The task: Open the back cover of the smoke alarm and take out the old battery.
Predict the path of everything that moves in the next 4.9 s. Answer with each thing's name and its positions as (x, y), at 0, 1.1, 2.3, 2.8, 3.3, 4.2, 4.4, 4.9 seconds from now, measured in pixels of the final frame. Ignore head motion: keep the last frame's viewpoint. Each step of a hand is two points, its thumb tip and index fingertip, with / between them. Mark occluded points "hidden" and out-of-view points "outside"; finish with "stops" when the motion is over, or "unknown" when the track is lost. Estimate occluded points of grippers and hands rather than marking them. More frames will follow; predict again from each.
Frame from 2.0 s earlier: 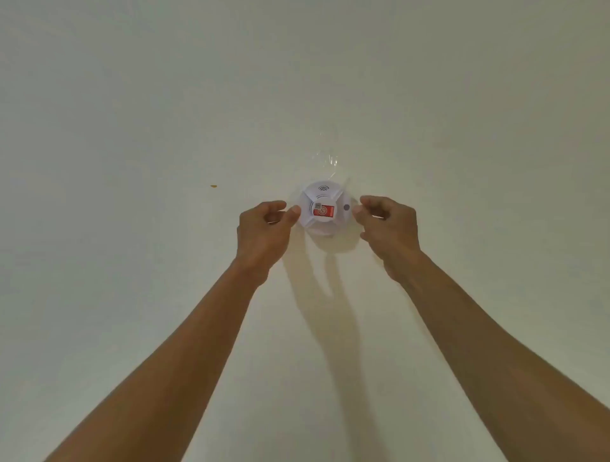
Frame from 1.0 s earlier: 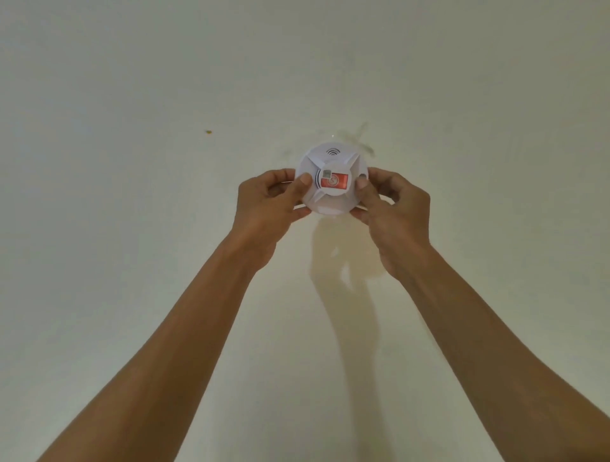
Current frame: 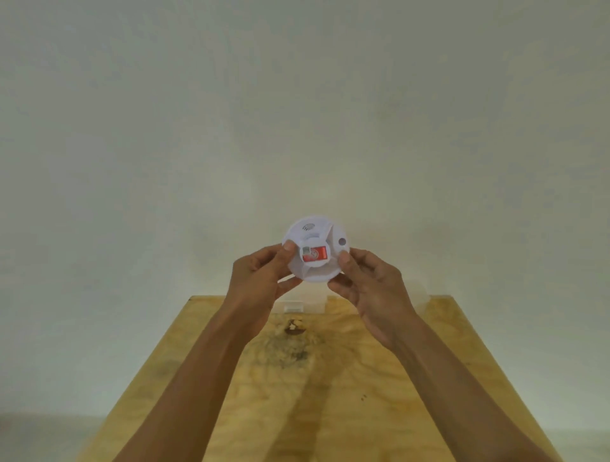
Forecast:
round white smoke alarm: (315, 249) (319, 371) stops
white back cover plate: hidden (317, 363) (308, 359) (306, 361) (330, 329) (354, 352) (339, 345) (339, 345)
left hand: (292, 244)/(302, 249) (313, 402)/(309, 345) (326, 401)/(312, 348) (323, 402)/(314, 354) (326, 404)/(314, 348) (331, 396)/(311, 341) stops
right hand: (341, 254)/(333, 253) (325, 419)/(332, 352) (315, 379)/(313, 345) (316, 379)/(306, 344) (334, 340)/(342, 307) (356, 357)/(367, 342) (333, 371)/(333, 356) (351, 399)/(332, 377)

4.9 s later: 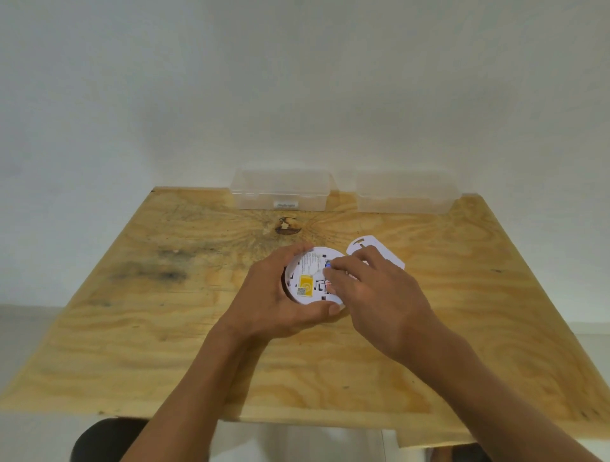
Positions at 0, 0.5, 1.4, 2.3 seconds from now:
blue AA battery: (328, 274) (330, 278) (360, 262) (363, 263)
left hand: (337, 305)/(312, 246) (337, 307)/(321, 248) (337, 307)/(314, 249) (339, 305)/(326, 251)
right hand: (357, 308)/(336, 284) (329, 290)/(324, 275) (344, 257)/(338, 263) (335, 257)/(344, 253)

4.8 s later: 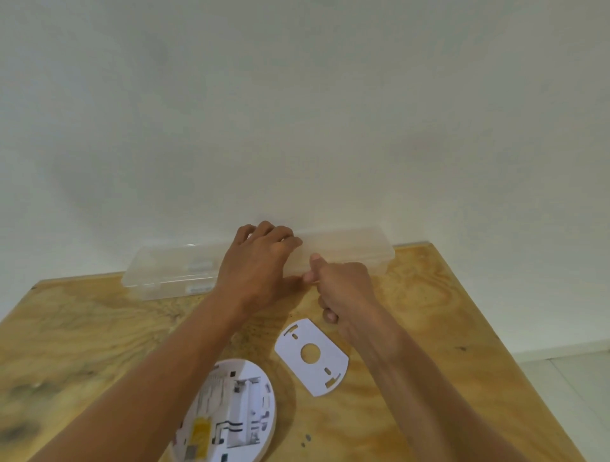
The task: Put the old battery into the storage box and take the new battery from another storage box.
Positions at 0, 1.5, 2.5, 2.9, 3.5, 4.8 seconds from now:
clear plastic box: (329, 255) (317, 251) (324, 254) (328, 255) (330, 256) (310, 259)
left hand: (314, 274)/(298, 241) (310, 289)/(292, 193) (297, 285)/(295, 230) (303, 283)/(293, 261) (305, 273)/(299, 256) (158, 286)/(150, 251)
right hand: (316, 256)/(305, 278) (339, 250)/(341, 234) (359, 226)/(357, 211) (369, 254)/(369, 243) (374, 261)/(375, 253) (217, 267)/(219, 282)

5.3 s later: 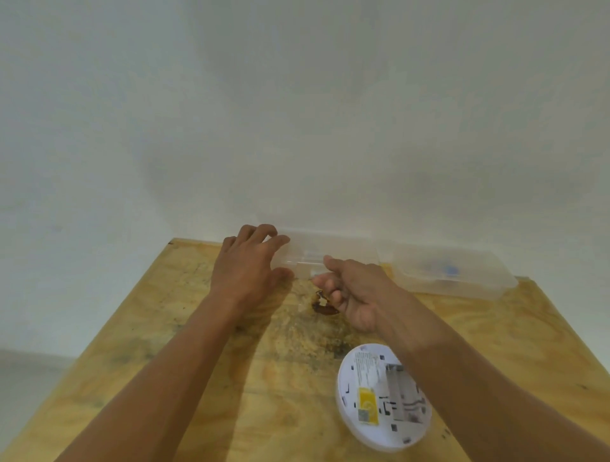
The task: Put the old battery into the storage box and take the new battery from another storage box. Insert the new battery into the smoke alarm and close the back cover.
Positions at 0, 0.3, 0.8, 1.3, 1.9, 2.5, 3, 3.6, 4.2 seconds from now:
white AA battery: hidden hidden (316, 257) hidden hidden hidden hidden (445, 322) (462, 353)
white AA battery: hidden hidden (317, 260) hidden hidden hidden hidden (455, 331) (473, 374)
left hand: (291, 265)/(287, 233) (289, 265)/(287, 232) (294, 271)/(280, 199) (295, 269)/(278, 199) (294, 268)/(278, 200) (282, 283)/(277, 252) (294, 263)/(282, 256) (293, 261)/(284, 239) (351, 338)/(329, 316)
right hand: (324, 264)/(320, 271) (297, 258)/(290, 266) (328, 243)/(313, 238) (289, 244)/(303, 266) (305, 236)/(314, 223) (344, 263)/(347, 244) (352, 265)/(353, 253) (423, 308)/(413, 304) (459, 339)/(442, 337)

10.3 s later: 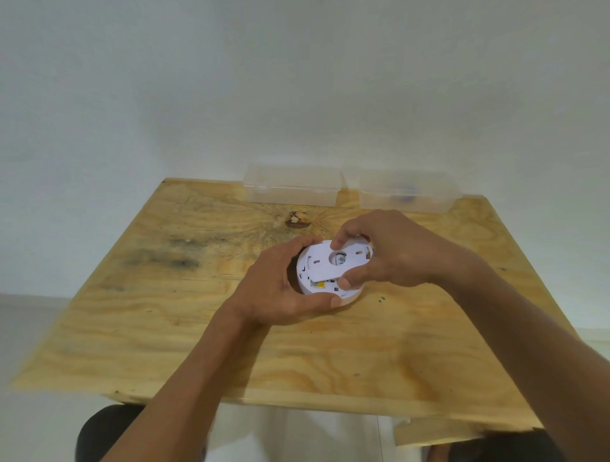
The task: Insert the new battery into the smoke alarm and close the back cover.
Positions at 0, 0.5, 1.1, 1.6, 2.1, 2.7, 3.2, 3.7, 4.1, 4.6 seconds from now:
right hand: (338, 282)/(331, 247) (336, 282)/(327, 250) (339, 281)/(323, 252) (333, 282)/(329, 246) (332, 283)/(332, 251) (330, 283)/(317, 257) (329, 283)/(317, 260) (330, 283)/(326, 244) (332, 283)/(328, 245) (330, 283)/(318, 259)

